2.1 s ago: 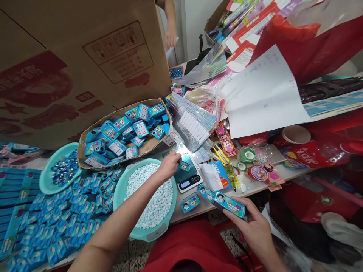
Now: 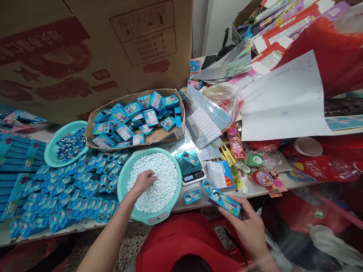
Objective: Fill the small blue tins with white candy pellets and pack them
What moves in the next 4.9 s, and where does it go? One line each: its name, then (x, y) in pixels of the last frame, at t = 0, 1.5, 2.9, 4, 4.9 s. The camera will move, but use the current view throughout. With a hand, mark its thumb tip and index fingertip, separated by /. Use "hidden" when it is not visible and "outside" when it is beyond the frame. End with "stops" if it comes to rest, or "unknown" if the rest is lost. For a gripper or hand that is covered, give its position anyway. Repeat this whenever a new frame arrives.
small blue tin: (225, 202) (230, 202) (224, 202) (224, 199) (215, 169)
small blue tin: (190, 159) (190, 159) (190, 159) (190, 159) (178, 143)
left hand: (156, 177)/(155, 177) (174, 156)/(176, 157) (178, 158)/(181, 159) (157, 166)/(157, 166) (179, 150)/(176, 142)
right hand: (223, 207)/(226, 198) (228, 206)/(232, 198) (221, 206)/(225, 197) (221, 203)/(225, 194) (209, 173)/(215, 165)

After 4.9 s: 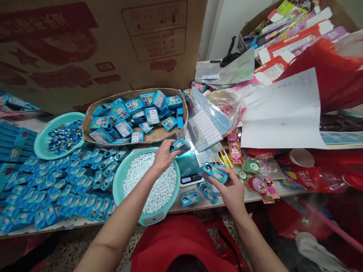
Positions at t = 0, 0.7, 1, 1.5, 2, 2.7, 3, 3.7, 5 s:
small blue tin: (215, 173) (192, 160) stops
small blue tin: (179, 144) (158, 186) (152, 188) (156, 186) (224, 190) (231, 196) (229, 194) (248, 199) (263, 214)
left hand: (180, 152)/(178, 144) (147, 184)/(154, 176) (134, 171)/(147, 174) (145, 175)/(149, 174) (151, 182)/(151, 185) (150, 180)/(150, 180) (164, 170)/(162, 172) (187, 155)/(193, 156) (189, 155)/(188, 156)
right hand: (210, 177)/(216, 170) (164, 195)/(167, 186) (159, 193)/(162, 184) (162, 192)/(167, 183) (223, 197)/(230, 187) (228, 201)/(232, 190) (227, 200)/(230, 189) (243, 205)/(246, 197) (256, 219)/(260, 213)

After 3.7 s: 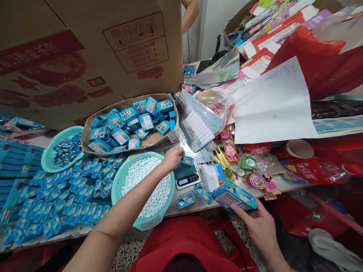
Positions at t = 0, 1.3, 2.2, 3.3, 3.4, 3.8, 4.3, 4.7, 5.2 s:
small blue tin: (187, 160) (187, 160) (187, 160) (182, 160) (173, 166) (160, 174) (210, 215) (191, 201) (183, 195)
small blue tin: (235, 197) (250, 210) (223, 198) stops
left hand: (179, 157)/(184, 157) (180, 157)/(180, 158) (159, 180)/(160, 180) (147, 183)/(151, 183) (137, 176)/(148, 174) (140, 174)/(144, 172) (146, 196)/(145, 187) (176, 203)/(177, 195) (176, 208)/(177, 199)
right hand: (233, 203)/(238, 195) (246, 217)/(253, 210) (222, 200)/(225, 194) (176, 165)/(179, 158) (167, 172)/(169, 163) (154, 180)/(156, 170) (209, 222)/(209, 208) (197, 219)/(193, 209) (195, 213)/(187, 201)

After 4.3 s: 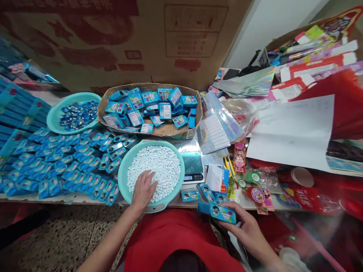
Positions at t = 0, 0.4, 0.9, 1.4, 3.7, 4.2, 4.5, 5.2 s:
small blue tin: (219, 212) (195, 196) (189, 188) stops
handful of small round blue caps: hidden hidden hidden hidden hidden (53, 120) (92, 177) (103, 185)
left hand: (155, 180)/(155, 172) (183, 195)/(186, 188) (183, 199)/(184, 191) (170, 199)/(174, 192) (82, 130)/(82, 128) (65, 118)/(65, 117) (96, 167)/(99, 167) (101, 175)/(110, 172)
right hand: (220, 218)/(219, 206) (200, 213)/(197, 204) (197, 207)/(194, 195) (193, 201)/(190, 187) (118, 197)/(119, 186) (105, 183)/(115, 178) (100, 160)/(98, 160) (113, 165)/(104, 170)

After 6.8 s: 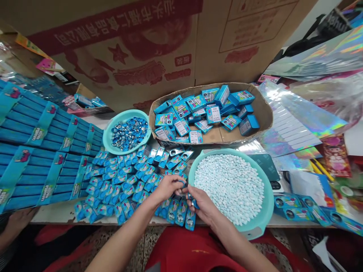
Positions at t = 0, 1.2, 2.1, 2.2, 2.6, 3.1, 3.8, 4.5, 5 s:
handful of small round blue caps: (192, 201) (196, 207) (188, 212) (188, 208) (191, 207) (187, 208) (186, 209) (197, 201) (188, 207)
left hand: (183, 183)/(186, 184) (187, 202)/(197, 196) (167, 184)/(168, 176) (168, 184)/(168, 176) (179, 190)/(181, 187) (187, 200)/(192, 199) (180, 205)/(183, 205) (177, 185)/(177, 176) (181, 195)/(180, 194)
right hand: (187, 185)/(185, 191) (190, 194)/(192, 195) (182, 196)/(180, 202) (184, 193)/(180, 198) (187, 193)/(183, 188) (189, 193)/(182, 189) (185, 202)/(183, 200) (189, 196)/(191, 201) (182, 201)/(180, 198)

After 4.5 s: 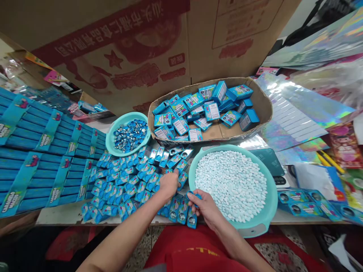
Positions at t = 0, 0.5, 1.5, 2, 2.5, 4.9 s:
handful of small round blue caps: (196, 198) (187, 204) (190, 226) (203, 239) (197, 231) hidden
left hand: (177, 183)/(177, 175) (180, 192)/(180, 192) (186, 219)/(191, 216) (184, 219)/(182, 216) (180, 200)/(184, 200) (136, 140)/(137, 143)
right hand: (187, 193)/(191, 199) (180, 198)/(180, 196) (184, 222)/(185, 198) (199, 234)/(200, 225) (194, 225)/(195, 219) (184, 185)/(183, 181)

